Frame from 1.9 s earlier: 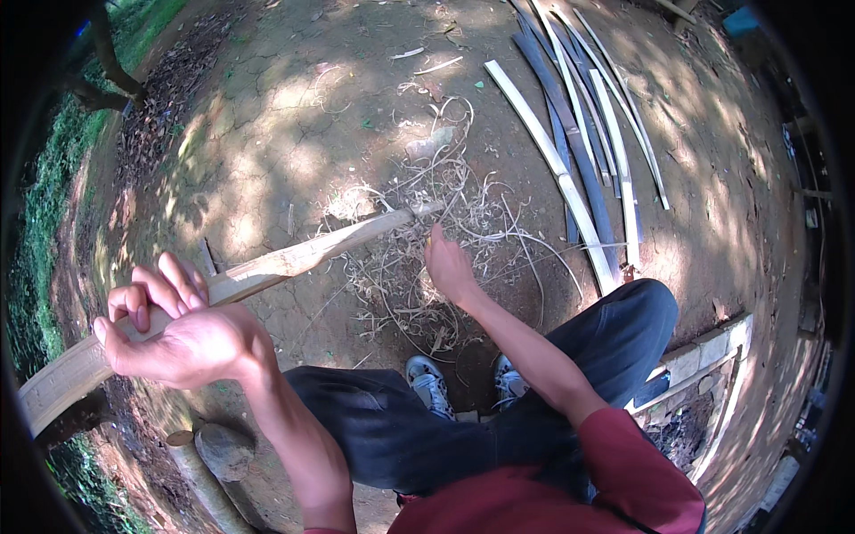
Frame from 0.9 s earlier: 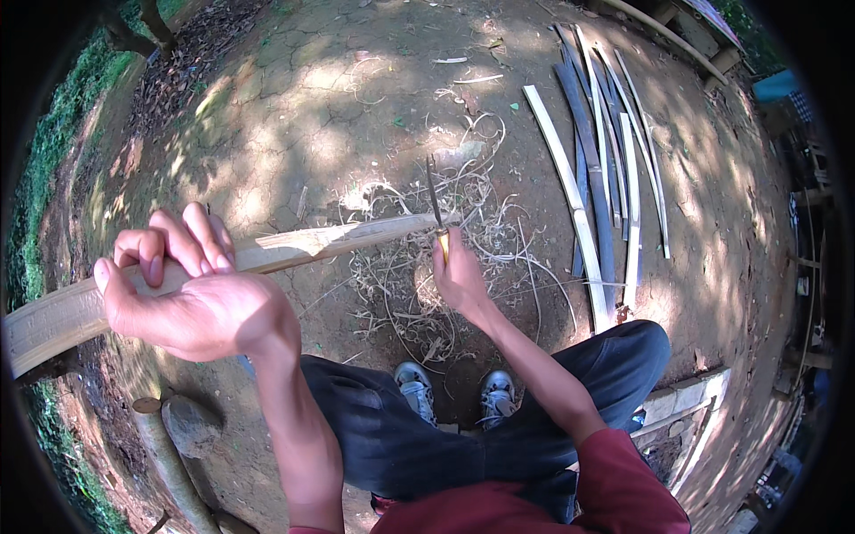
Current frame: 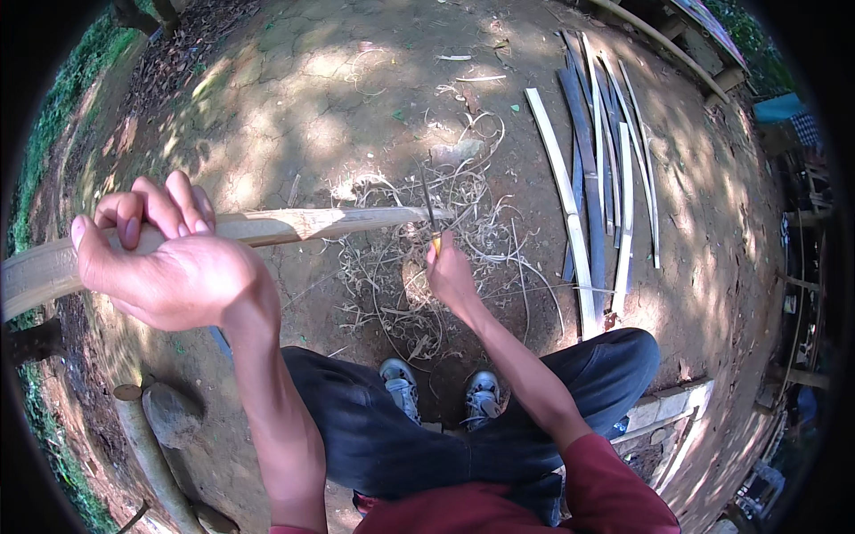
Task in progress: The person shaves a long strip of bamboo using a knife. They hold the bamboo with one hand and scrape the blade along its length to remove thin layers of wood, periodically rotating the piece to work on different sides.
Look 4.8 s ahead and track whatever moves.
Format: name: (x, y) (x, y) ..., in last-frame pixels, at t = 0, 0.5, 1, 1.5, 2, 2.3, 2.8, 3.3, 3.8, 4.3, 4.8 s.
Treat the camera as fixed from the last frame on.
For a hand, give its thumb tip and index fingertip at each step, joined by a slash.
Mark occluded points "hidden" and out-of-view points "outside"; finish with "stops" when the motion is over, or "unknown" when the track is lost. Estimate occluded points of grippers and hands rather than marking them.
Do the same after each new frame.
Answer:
long bamboo strip with tapered tip: (232, 230) (245, 250) (242, 250) (247, 243) (193, 264) (190, 279) (211, 311) (143, 345) (166, 354) (130, 347) (120, 339)
knife with yellow handle: (434, 228) (441, 221) (436, 232) (448, 225) (455, 229) (423, 222) (431, 227) (431, 249) (406, 263) (410, 252) (405, 241)
left hand: (81, 217)/(134, 218) (84, 252)/(145, 249) (85, 246)/(149, 256) (92, 224)/(152, 248) (120, 206)/(173, 250) (125, 229)/(175, 263) (151, 254)/(202, 289) (165, 280)/(213, 310) (190, 282)/(232, 316) (162, 284)/(201, 311) (142, 299)/(177, 318)
right hand: (436, 246)/(443, 244) (439, 242)/(448, 233) (437, 245)/(446, 241) (442, 243)/(448, 240) (452, 242)/(459, 238) (423, 245)/(429, 237) (432, 257)/(436, 250) (434, 286)/(440, 279) (413, 296)/(422, 278) (421, 281)/(432, 270) (410, 269)/(421, 252)

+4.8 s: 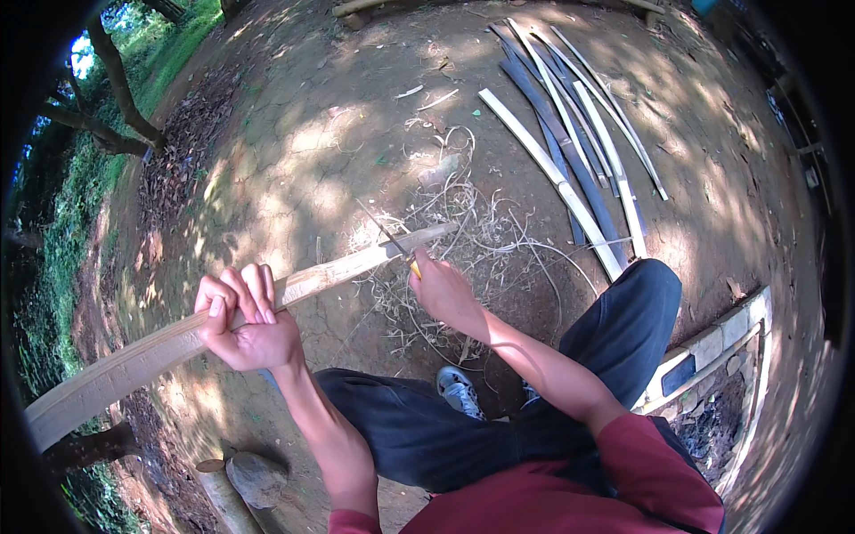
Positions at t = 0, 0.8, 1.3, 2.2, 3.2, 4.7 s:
long bamboo strip with tapered tip: (198, 331) (278, 289) (292, 279) (277, 290) (265, 290) (269, 268)
knife with yellow handle: (406, 255) (413, 257) (432, 250) (470, 251) (441, 242) (441, 239)
left hand: (212, 301)/(235, 317) (202, 297)/(228, 316) (207, 293)/(235, 312) (194, 294)/(223, 309) (182, 295)/(204, 294) (181, 274)/(211, 279)
right hand: (417, 275)/(423, 260) (425, 278)/(429, 262) (437, 272)/(443, 259) (470, 268)/(480, 263) (445, 256)/(451, 253) (445, 255)/(448, 252)

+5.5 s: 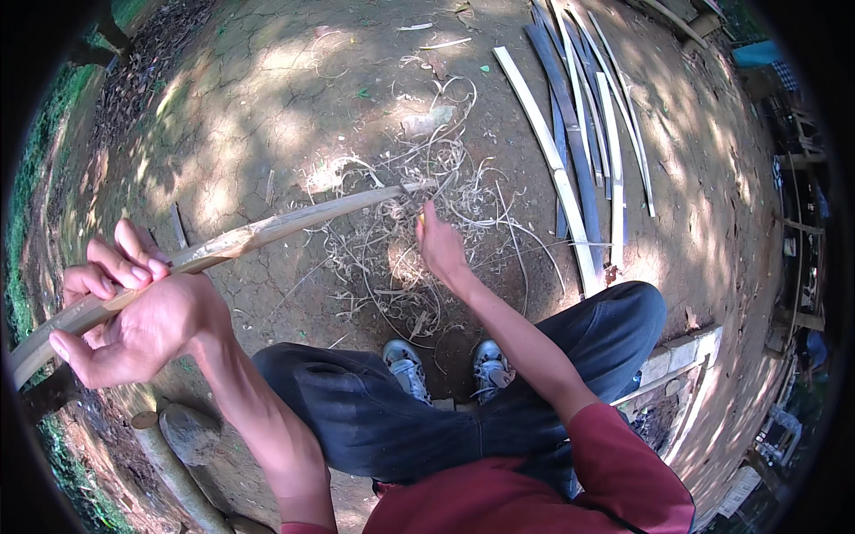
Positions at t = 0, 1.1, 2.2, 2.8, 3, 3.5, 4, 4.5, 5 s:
long bamboo strip with tapered tip: (190, 260) (190, 264) (229, 320) (200, 295) (202, 292) (206, 297) (159, 329) (169, 337) (161, 311)
knife with yellow handle: (418, 204) (450, 198) (428, 208) (427, 206) (437, 208) (437, 207) (430, 204) (443, 207) (439, 197)
left hand: (59, 345)/(107, 292) (59, 355)/(109, 294) (89, 447)/(136, 326) (68, 400)/(121, 298) (67, 401)/(121, 299) (80, 418)/(122, 304) (84, 423)/(131, 311) (94, 437)/(143, 313) (85, 419)/(127, 300)
right hand: (422, 224)/(428, 218) (453, 213)/(462, 211) (429, 226)/(437, 218) (427, 223)/(436, 217) (436, 222)/(444, 217) (436, 226)/(445, 223) (434, 225)/(443, 218) (438, 222)/(447, 220) (440, 214)/(450, 210)

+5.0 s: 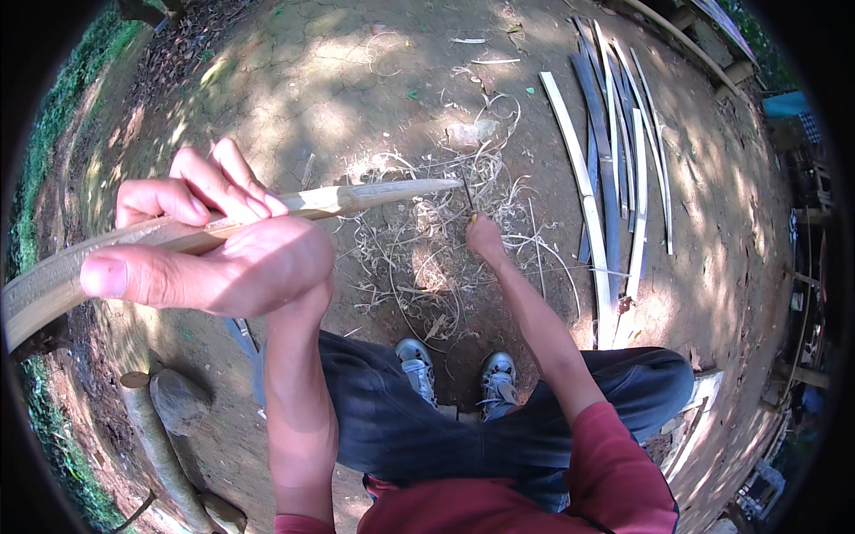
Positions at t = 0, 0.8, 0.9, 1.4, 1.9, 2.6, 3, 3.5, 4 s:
long bamboo strip with tapered tip: (224, 228) (228, 253) (265, 265) (225, 256) (207, 258) (208, 252) (216, 260) (236, 249) (219, 260)
knife with yellow handle: (472, 207) (465, 210) (454, 220) (453, 228) (443, 228) (449, 227) (448, 228) (473, 233) (458, 238)
left hand: (91, 328)/(183, 212) (75, 366)/(170, 232) (51, 386)/(144, 263) (47, 344)/(131, 249) (44, 340)/(128, 250) (48, 322)/(130, 237) (57, 346)/(129, 251) (50, 342)/(140, 250) (56, 338)/(141, 251)
right hand: (471, 223)/(480, 221) (458, 229)/(464, 236) (453, 238)/(463, 237) (454, 246)/(464, 243) (447, 247)/(456, 244) (455, 248)/(466, 247) (451, 247)/(461, 246) (463, 252)/(471, 247) (459, 255)/(465, 257)

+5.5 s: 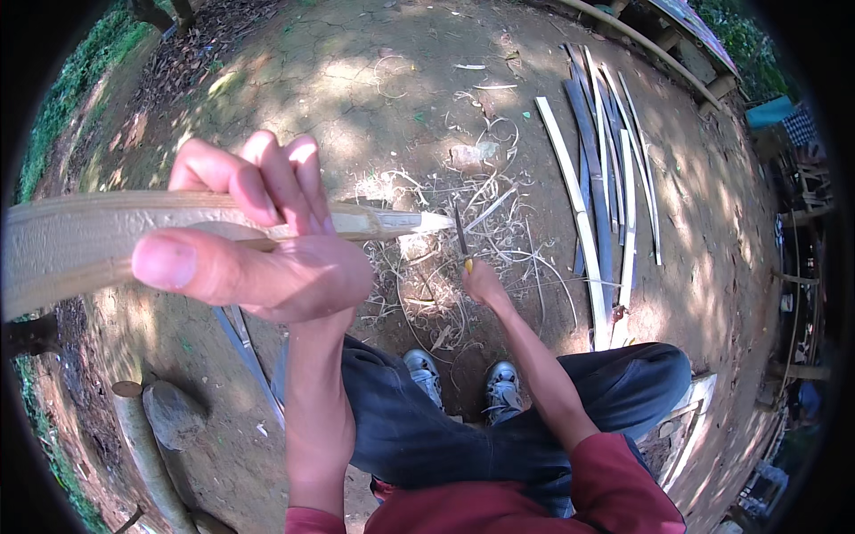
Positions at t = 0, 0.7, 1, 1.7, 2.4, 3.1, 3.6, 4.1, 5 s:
long bamboo strip with tapered tip: (234, 222) (217, 222) (199, 218) (209, 217) (230, 203) (279, 179) (280, 183) (304, 220) (278, 202)
knife with yellow handle: (465, 252) (461, 242) (448, 234) (464, 244) (480, 250) (470, 237) (450, 228) (450, 231) (451, 239)
left hand: (122, 283)/(255, 208) (119, 266)/(233, 211) (123, 246)/(226, 208) (117, 247)/(226, 201) (122, 243)/(229, 192) (116, 262)/(286, 153) (122, 268)/(277, 153) (154, 338)/(310, 196) (132, 275)/(280, 173)
right hand: (467, 267)/(473, 266) (460, 261)/(466, 257) (451, 258)/(459, 251) (467, 262)/(473, 258) (476, 266)/(484, 261) (470, 250)/(476, 247) (452, 252)/(458, 249) stops

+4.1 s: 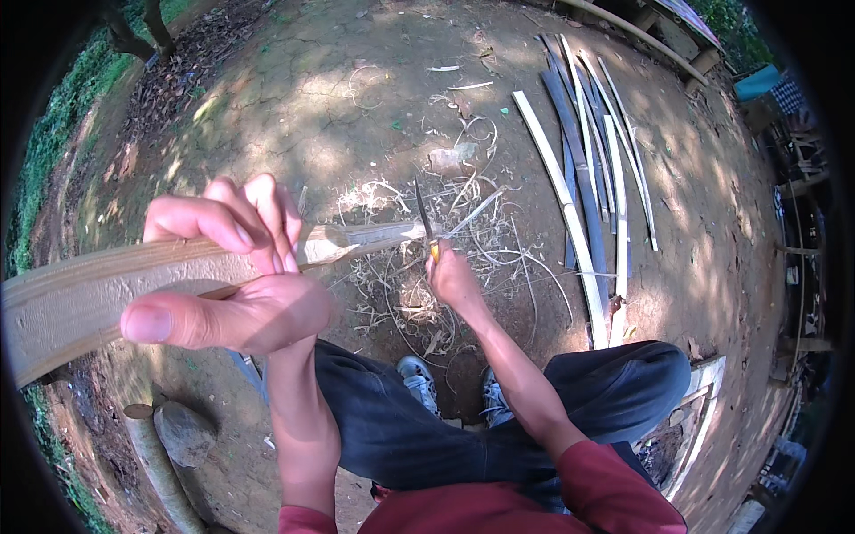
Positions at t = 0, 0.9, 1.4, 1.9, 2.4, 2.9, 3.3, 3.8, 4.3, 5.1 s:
long bamboo strip with tapered tip: (220, 263) (207, 248) (191, 247) (208, 290) (205, 291) (223, 335) (221, 326) (248, 324) stops
knife with yellow handle: (430, 236) (431, 244) (396, 249) (413, 260) (416, 262) (424, 260) (415, 262) (431, 263) (431, 259) (411, 260)
left hand: (120, 363)/(231, 239) (105, 318)/(209, 220) (101, 300)/(193, 212) (129, 363)/(217, 250) (128, 353)/(212, 258) (162, 412)/(245, 287) (144, 399)/(223, 283) (161, 406)/(247, 283) (158, 410)/(243, 285) (154, 417)/(240, 283)
right hand: (432, 260)/(439, 253) (434, 264)/(442, 258) (413, 277)/(417, 269) (424, 287)/(431, 280) (424, 292)/(430, 280) (434, 295)/(438, 278) (429, 291)/(434, 279) (436, 289)/(443, 276) (436, 289)/(444, 272) (422, 292)/(430, 277)

